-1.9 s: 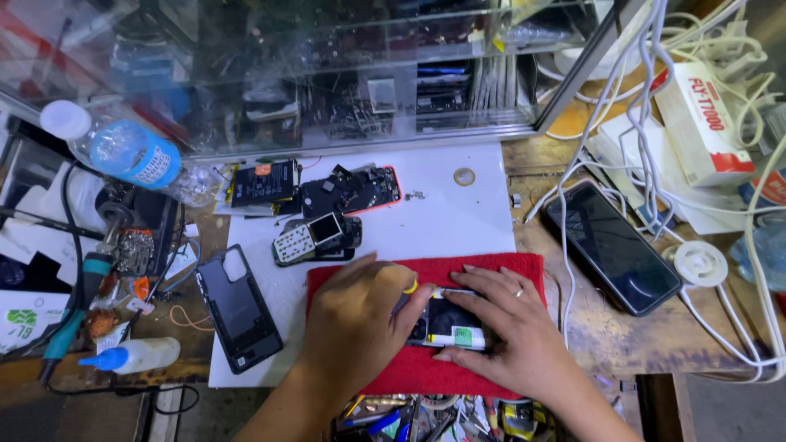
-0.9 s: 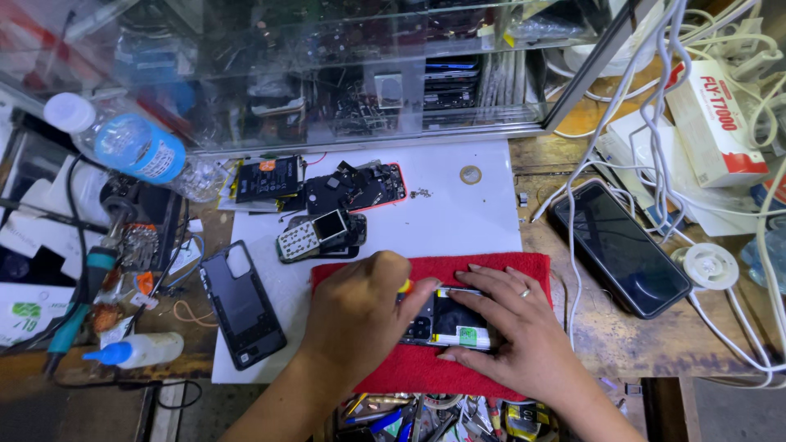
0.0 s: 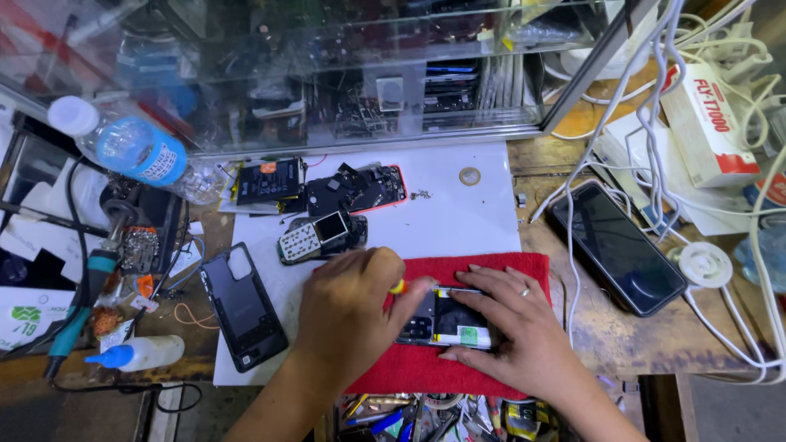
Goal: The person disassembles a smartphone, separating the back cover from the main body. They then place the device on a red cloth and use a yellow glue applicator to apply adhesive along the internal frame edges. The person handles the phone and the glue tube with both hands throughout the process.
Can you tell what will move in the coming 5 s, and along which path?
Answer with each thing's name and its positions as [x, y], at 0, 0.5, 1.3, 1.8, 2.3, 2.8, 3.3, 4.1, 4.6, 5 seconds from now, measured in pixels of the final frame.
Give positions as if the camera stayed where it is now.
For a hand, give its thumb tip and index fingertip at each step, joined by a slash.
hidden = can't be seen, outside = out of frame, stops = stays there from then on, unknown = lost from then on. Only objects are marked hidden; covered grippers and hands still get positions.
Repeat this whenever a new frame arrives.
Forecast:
yellow and orange screwdriver: [398, 287] [412, 290] [377, 268] [398, 281] [402, 270] [399, 271] [383, 279] [372, 287] [387, 303] [384, 307]
left hand: [428, 299]/[402, 282] [427, 299]/[405, 281] [399, 279]/[359, 255] [405, 290]/[385, 270] [413, 277]/[392, 260] [410, 280]/[388, 265] [412, 284]/[385, 267] [395, 295]/[355, 285] [410, 312]/[385, 296] [414, 306]/[388, 293]

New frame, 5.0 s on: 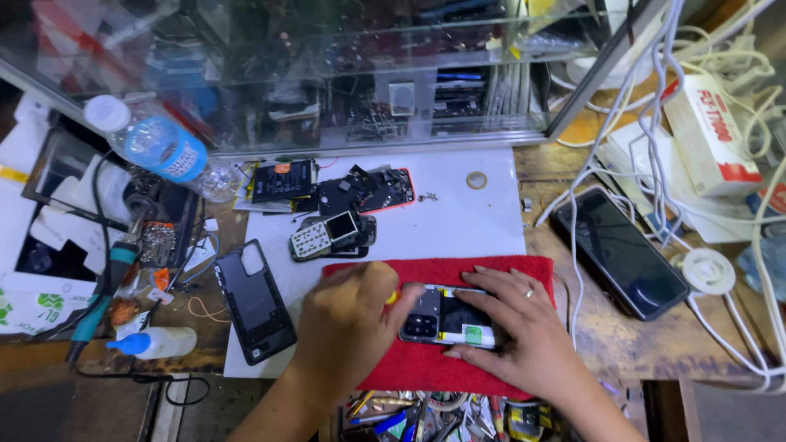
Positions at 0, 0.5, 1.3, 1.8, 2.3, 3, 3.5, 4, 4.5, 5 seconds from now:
yellow and orange screwdriver: [392, 297] [390, 294] [386, 282] [379, 295] [394, 312] [393, 312] [375, 307] [377, 305] [378, 319] [373, 321]
left hand: [420, 297]/[395, 284] [414, 298]/[383, 289] [407, 294]/[380, 278] [400, 306]/[362, 287] [397, 323]/[383, 298] [405, 316]/[381, 301] [403, 313]/[376, 303] [404, 313]/[370, 300] [399, 326]/[362, 308] [403, 326]/[364, 311]

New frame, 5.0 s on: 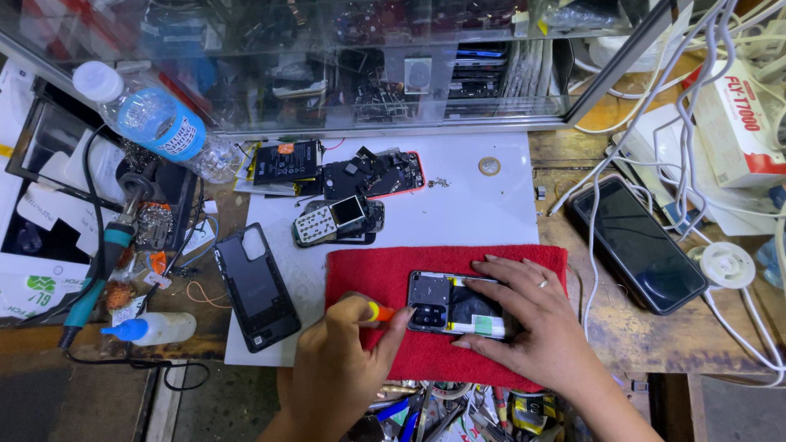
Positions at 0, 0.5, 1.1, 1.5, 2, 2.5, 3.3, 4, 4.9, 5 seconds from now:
yellow and orange screwdriver: [381, 313] [414, 319] [420, 331] [399, 319] [401, 326] [396, 324] [396, 311] [401, 323] [405, 338] [406, 337]
left hand: [411, 319]/[372, 303] [423, 326]/[399, 311] [428, 331]/[407, 321] [421, 322]/[399, 307] [423, 332]/[397, 317] [421, 323]/[394, 311] [420, 328]/[394, 306] [422, 333]/[384, 312] [429, 343]/[390, 334] [431, 342]/[392, 333]

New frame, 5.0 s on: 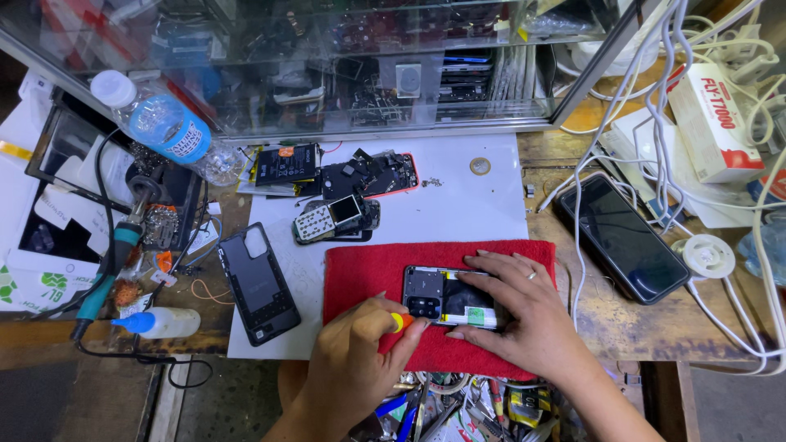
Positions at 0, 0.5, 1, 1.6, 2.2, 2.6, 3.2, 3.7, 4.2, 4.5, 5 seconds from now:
yellow and orange screwdriver: [402, 322] [414, 328] [407, 325] [404, 318] [418, 330] [411, 313] [368, 299] [343, 302] [341, 307] [340, 313] [433, 297]
opened smartphone with exposed battery: [465, 300] [470, 300] [470, 301] [469, 302] [469, 303] [471, 300] [465, 297] [465, 299] [447, 304] [413, 298] [403, 292]
left hand: [426, 327]/[388, 316] [429, 335]/[413, 307] [429, 335]/[403, 323] [429, 322]/[403, 312] [425, 333]/[408, 317] [424, 331]/[400, 303] [392, 304]/[344, 289] [349, 295]/[320, 282] [346, 302]/[320, 282] [346, 302]/[320, 282] [448, 315]/[417, 290]
right hand: [461, 336]/[465, 276] [462, 334]/[465, 275] [462, 338]/[466, 277] [464, 340]/[466, 277] [463, 338]/[468, 276] [463, 337]/[468, 276] [440, 338]/[438, 283] [494, 343]/[499, 274] [475, 340]/[473, 274] [437, 331]/[436, 268] [468, 333]/[468, 271]

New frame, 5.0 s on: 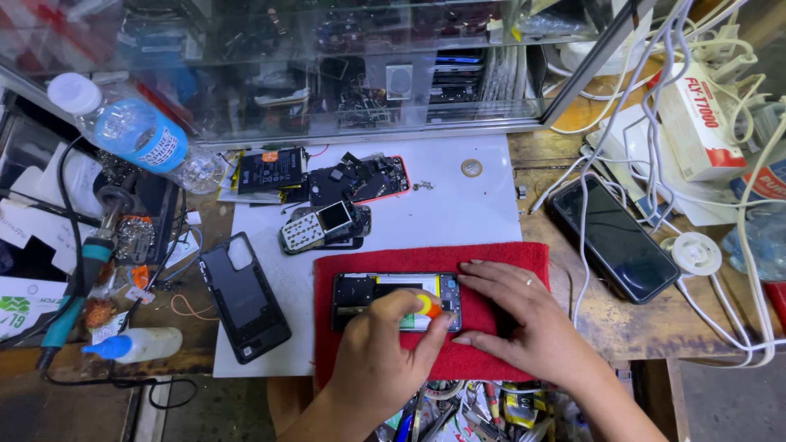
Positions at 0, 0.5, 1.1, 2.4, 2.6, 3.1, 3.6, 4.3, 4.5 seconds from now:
yellow and orange screwdriver: [429, 307] [449, 314] [469, 334] [460, 320] [451, 303] [446, 296] [480, 317] [481, 313] [475, 312]
left hand: [445, 324]/[412, 301] [470, 324]/[446, 304] [487, 338]/[471, 326] [487, 331]/[465, 320] [471, 318]/[442, 295] [463, 305]/[433, 284] [477, 328]/[472, 308] [497, 320]/[486, 301] [497, 316]/[480, 293]
right hand: [465, 341]/[462, 276] [470, 337]/[460, 293] [476, 341]/[462, 295] [477, 338]/[467, 288] [475, 339]/[468, 289] [474, 341]/[469, 290] stops

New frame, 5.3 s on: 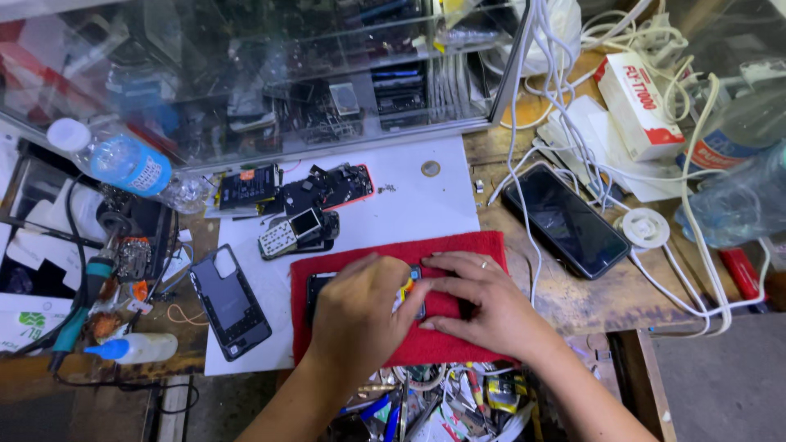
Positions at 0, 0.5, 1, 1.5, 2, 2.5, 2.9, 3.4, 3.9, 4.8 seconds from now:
yellow and orange screwdriver: [407, 284] [400, 268] [421, 276] [428, 280] [408, 273] [415, 268] [393, 261] [411, 268] [410, 276] [410, 276]
left hand: [428, 290]/[405, 278] [416, 276]/[386, 259] [430, 288]/[414, 268] [437, 282]/[420, 271] [433, 278]/[412, 259] [427, 281]/[403, 257] [413, 270]/[378, 253] [418, 285]/[407, 257] [431, 277]/[413, 259] [425, 279]/[409, 257]

